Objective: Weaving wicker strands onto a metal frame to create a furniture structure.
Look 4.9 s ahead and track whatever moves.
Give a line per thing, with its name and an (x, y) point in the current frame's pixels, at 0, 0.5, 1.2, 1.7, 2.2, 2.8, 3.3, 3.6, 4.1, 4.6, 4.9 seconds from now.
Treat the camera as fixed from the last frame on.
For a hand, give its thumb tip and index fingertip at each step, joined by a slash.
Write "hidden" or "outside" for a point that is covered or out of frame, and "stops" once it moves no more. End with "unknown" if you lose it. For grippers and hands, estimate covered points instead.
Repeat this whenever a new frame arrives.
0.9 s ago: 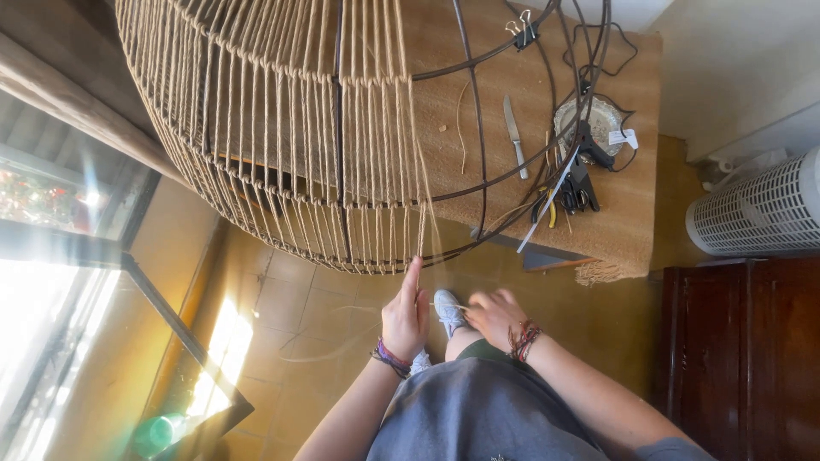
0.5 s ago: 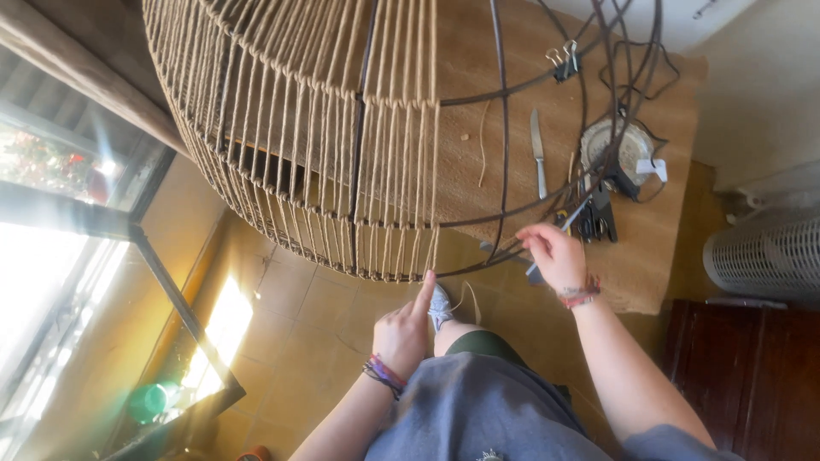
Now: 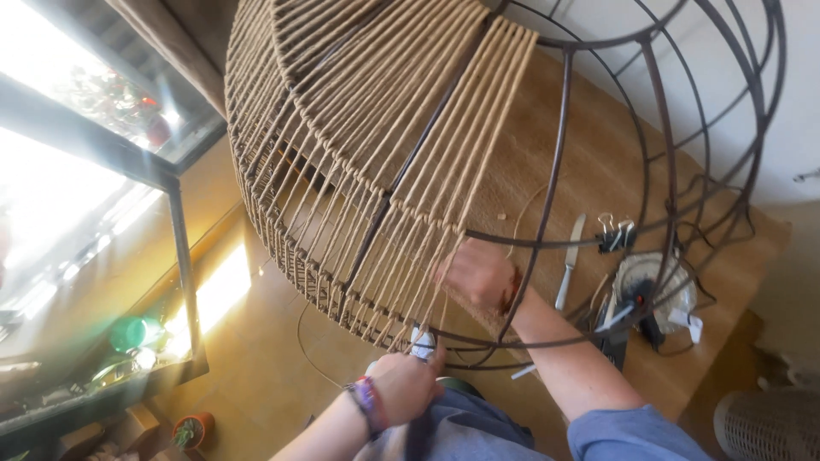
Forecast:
long tan wicker strand: (433, 301) (507, 199) (491, 343) outside (462, 384) (572, 448) (533, 444) (448, 417) (451, 284) (495, 159) (514, 127)
left hand: (438, 387)/(443, 346) (511, 216)/(491, 224) (419, 427)/(412, 415) (396, 456)/outside (429, 424)/(408, 436) (422, 394)/(401, 372) (419, 406)/(406, 390) (395, 395)/(405, 362) (435, 345)/(439, 296) (519, 41)/(541, 37) (560, 26)/(521, 62)
right hand: (443, 267)/(431, 271) (492, 178)/(484, 191) (533, 331)/(513, 328) (554, 426)/(527, 359) (460, 406)/(458, 379) outside/(468, 429) (459, 448)/(442, 399) outside/(466, 432) (452, 285)/(453, 283) (510, 122)/(517, 114) (539, 12)/(530, 20)

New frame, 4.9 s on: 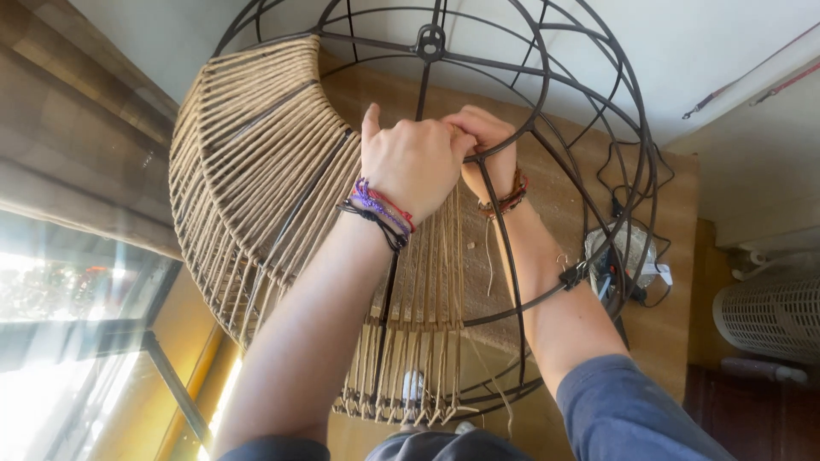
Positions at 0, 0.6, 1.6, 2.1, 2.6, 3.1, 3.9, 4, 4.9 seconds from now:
long tan wicker strand: (460, 218) (492, 285) (601, 436) (512, 422) (500, 389) (464, 388) (506, 397) (508, 389) (466, 355)
left hand: (463, 137)/(443, 165) (461, 138)/(447, 170) outside (469, 456)/outside (519, 435)/outside (481, 416)/outside (478, 438)/(496, 418) (477, 442)/(467, 397) (459, 430)/(466, 381)
right hand: (440, 125)/(436, 131) (530, 332)/(500, 334) outside (528, 437)/(530, 438) (511, 433)/(517, 442) (510, 460)/outside outside/(517, 459) outside (571, 287)/(543, 263)

